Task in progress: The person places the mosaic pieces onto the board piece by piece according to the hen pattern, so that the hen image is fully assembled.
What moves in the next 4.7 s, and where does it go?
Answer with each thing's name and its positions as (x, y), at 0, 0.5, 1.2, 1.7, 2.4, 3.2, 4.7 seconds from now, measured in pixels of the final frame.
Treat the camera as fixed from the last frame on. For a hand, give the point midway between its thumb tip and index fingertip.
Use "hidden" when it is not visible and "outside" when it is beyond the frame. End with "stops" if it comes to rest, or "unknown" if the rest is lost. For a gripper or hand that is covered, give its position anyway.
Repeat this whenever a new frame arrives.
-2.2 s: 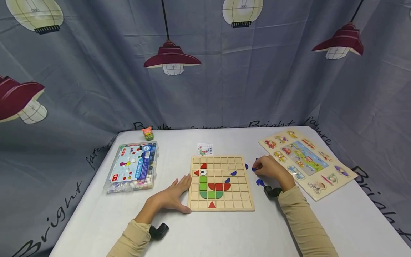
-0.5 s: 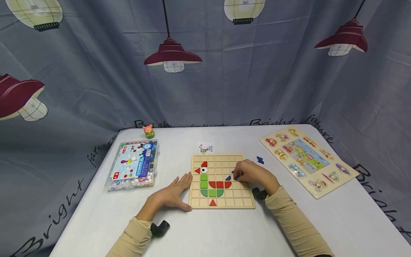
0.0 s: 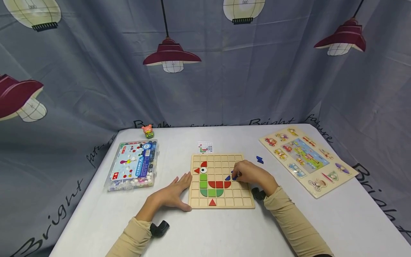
blue half-round mosaic piece: (247, 164) (247, 164) (247, 164) (248, 164) (250, 168) (251, 170) (235, 186)
right hand: (238, 181) (239, 180) (250, 168) (251, 167) (254, 170) (255, 171) (241, 189)

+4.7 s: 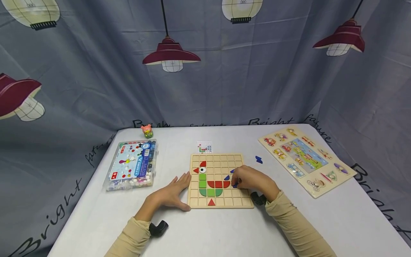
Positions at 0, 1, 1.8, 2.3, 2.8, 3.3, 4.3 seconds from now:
blue half-round mosaic piece: (258, 158) (258, 158) (258, 158) (257, 159) (255, 159) (256, 160) (240, 170)
right hand: (240, 188) (240, 187) (258, 161) (261, 159) (260, 161) (260, 161) (244, 172)

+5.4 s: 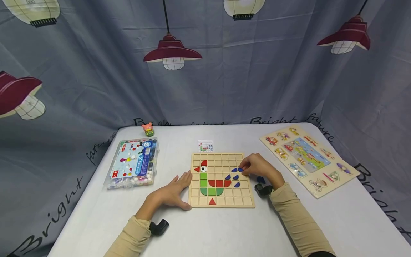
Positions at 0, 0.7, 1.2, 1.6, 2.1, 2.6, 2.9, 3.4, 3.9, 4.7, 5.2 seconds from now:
blue half-round mosaic piece: (264, 164) (264, 164) (264, 164) (264, 164) (266, 165) (265, 168) (265, 169) (259, 169) (251, 172) (242, 175) (241, 176)
right hand: (245, 173) (246, 172) (262, 162) (270, 163) (267, 167) (269, 170) (269, 171) (264, 171) (255, 173) (245, 179) (246, 179)

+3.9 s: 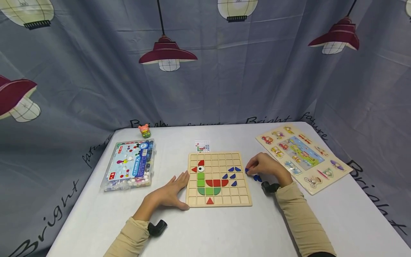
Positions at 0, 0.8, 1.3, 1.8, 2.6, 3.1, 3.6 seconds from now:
blue half-round mosaic piece: (247, 171) (239, 174) stops
right hand: (251, 172) (242, 178) (243, 178) (251, 175) (262, 182) (256, 178) (255, 178)

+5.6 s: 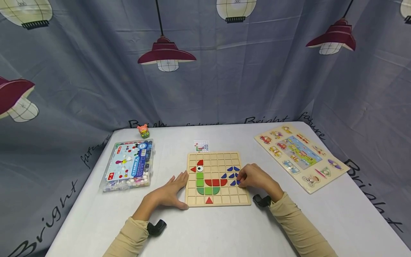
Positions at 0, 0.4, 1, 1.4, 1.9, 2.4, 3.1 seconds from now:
blue half-round mosaic piece: hidden hidden hidden (258, 173) (259, 173) (246, 180) (239, 189)
right hand: (243, 185) (243, 185) (254, 176) (262, 175) (263, 177) (251, 183) (245, 192)

